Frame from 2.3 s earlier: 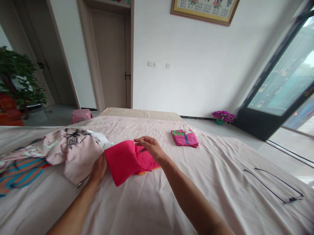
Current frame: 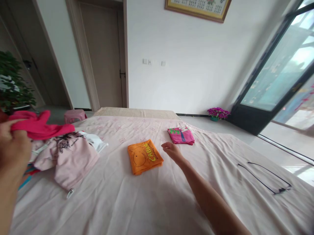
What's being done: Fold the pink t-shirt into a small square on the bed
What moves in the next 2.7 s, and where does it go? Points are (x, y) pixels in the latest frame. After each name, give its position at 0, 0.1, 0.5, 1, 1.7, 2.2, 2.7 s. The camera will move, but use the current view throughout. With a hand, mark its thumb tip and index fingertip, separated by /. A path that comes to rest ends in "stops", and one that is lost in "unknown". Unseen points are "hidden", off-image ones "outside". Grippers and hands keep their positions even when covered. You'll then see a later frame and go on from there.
orange printed shirt: (145, 157) (145, 157) (144, 156) (123, 167) (122, 162) (126, 151) (129, 159)
right hand: (163, 149)/(161, 147) (159, 151)/(158, 148) (156, 149)/(156, 148) (142, 146)/(140, 143) (147, 152)/(145, 154) (171, 128)/(170, 131) (163, 138)/(165, 141)

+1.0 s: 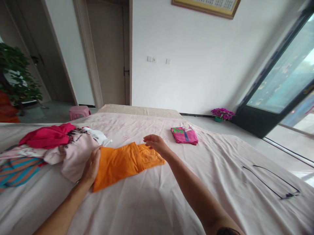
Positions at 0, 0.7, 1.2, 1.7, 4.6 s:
orange printed shirt: (127, 163) (126, 159) (131, 148) (134, 156) (37, 140)
left hand: (100, 151)/(103, 146) (126, 168)/(128, 164) unknown
right hand: (146, 143)/(144, 141) (150, 150)/(148, 151) (176, 127)/(175, 129) (168, 137)/(169, 140) unknown

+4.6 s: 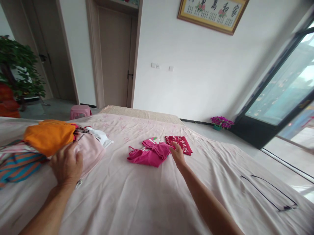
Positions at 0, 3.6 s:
dark red shirt with white lettering: (180, 144) (172, 138)
left hand: (82, 151)/(78, 143) (108, 159)/(113, 153)

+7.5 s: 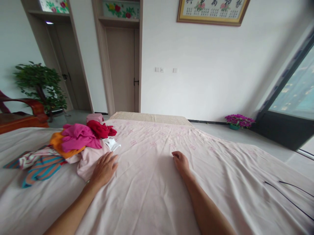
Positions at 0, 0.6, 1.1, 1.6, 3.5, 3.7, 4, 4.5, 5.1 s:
pink t-shirt with blue letter: (79, 137) (79, 137) (79, 137) (79, 137) (81, 133) (106, 147) (145, 169) stops
left hand: (116, 163)/(117, 156) (115, 162)/(116, 157) (114, 163)/(116, 157) (114, 162)/(116, 157) (78, 131)/(73, 129) unknown
right hand: (176, 157)/(172, 154) (179, 158)/(181, 152) (179, 157)/(181, 152) (180, 157)/(181, 152) (180, 156)/(181, 152) (180, 156)/(181, 152) (180, 157)/(181, 153) (180, 157)/(181, 153) (179, 157)/(178, 154)

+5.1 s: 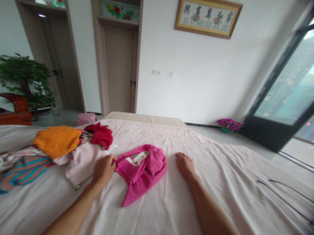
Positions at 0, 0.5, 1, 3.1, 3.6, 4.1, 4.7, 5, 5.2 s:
pink t-shirt with blue letter: (142, 169) (142, 169) (140, 169) (158, 121) (157, 149) (157, 165) stops
left hand: (113, 162)/(116, 161) (116, 158)/(114, 159) (112, 156)/(112, 156) (119, 117)/(119, 118) (122, 157)/(120, 157) (136, 166)/(132, 170) (145, 157)/(141, 149) (143, 155)/(139, 149) (144, 146)/(142, 147)
right hand: (178, 158)/(176, 155) (176, 158)/(173, 156) (157, 164)/(162, 166) (209, 120)/(208, 121) (208, 159)/(205, 159) (205, 161)/(200, 161) (178, 156)/(180, 150) (180, 152)/(180, 153) (184, 144)/(181, 145)

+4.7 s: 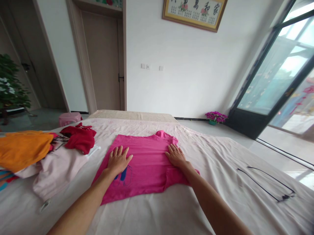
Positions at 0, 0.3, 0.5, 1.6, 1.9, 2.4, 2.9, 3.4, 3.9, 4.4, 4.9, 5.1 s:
left hand: (131, 156)/(127, 148) (130, 154)/(125, 149) (130, 145)/(128, 146) (129, 141)/(130, 138) (138, 144)/(137, 138) (128, 144)/(124, 139) (134, 161)/(130, 151) (127, 168)/(122, 158) (120, 182)/(121, 167) (105, 195)/(110, 179) (101, 203)/(105, 197) (110, 209)/(113, 204)
right hand: (166, 152)/(168, 146) (168, 148)/(169, 148) (172, 140)/(170, 141) (162, 136)/(162, 135) (156, 139)/(155, 136) (156, 140)/(157, 134) (150, 157)/(154, 149) (153, 163)/(156, 152) (167, 172)/(170, 161) (193, 176)/(190, 172) (201, 180)/(197, 174) (200, 180)/(195, 174)

